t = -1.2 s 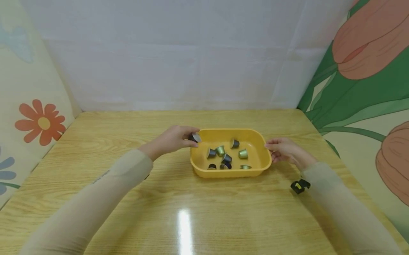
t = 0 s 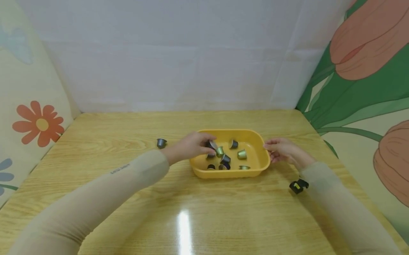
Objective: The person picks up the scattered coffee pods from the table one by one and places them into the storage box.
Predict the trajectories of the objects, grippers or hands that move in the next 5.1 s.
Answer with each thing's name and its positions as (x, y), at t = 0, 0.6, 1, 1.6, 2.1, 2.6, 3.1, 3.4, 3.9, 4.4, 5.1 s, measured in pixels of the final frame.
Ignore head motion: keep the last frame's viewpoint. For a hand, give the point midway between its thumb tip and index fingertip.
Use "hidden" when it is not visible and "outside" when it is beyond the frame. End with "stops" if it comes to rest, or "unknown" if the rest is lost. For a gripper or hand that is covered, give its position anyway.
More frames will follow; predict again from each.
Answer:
dark gray coffee pod: (212, 145) (219, 148) (224, 147) (231, 150) (239, 151) (244, 152) (248, 154) (249, 164) stops
left hand: (210, 146) (218, 150) (222, 148) (230, 151) (237, 153) (242, 153) (246, 155) (247, 155) (238, 148) (226, 138) (207, 138)

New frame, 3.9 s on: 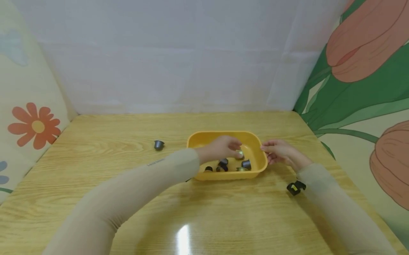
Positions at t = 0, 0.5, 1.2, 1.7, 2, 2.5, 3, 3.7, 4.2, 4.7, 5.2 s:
left hand: (236, 150) (224, 139) (205, 140) (192, 141) (184, 141) (173, 143) (164, 145) (154, 145) stops

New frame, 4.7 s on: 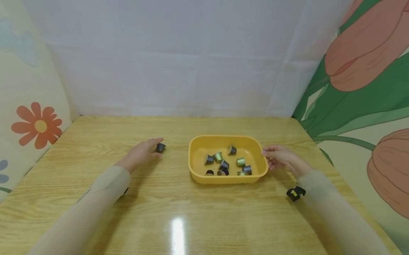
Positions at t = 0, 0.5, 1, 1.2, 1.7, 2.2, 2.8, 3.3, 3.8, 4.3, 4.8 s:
dark gray coffee pod: (160, 148) (161, 148) (161, 147) (159, 148) (156, 148) (157, 150) (162, 151) (171, 149) (181, 147) (188, 144) (195, 142)
left hand: (155, 147) (156, 147) (157, 147) (156, 148) (153, 148) (153, 149) (158, 151) (168, 150) (178, 148) (185, 145) (192, 143)

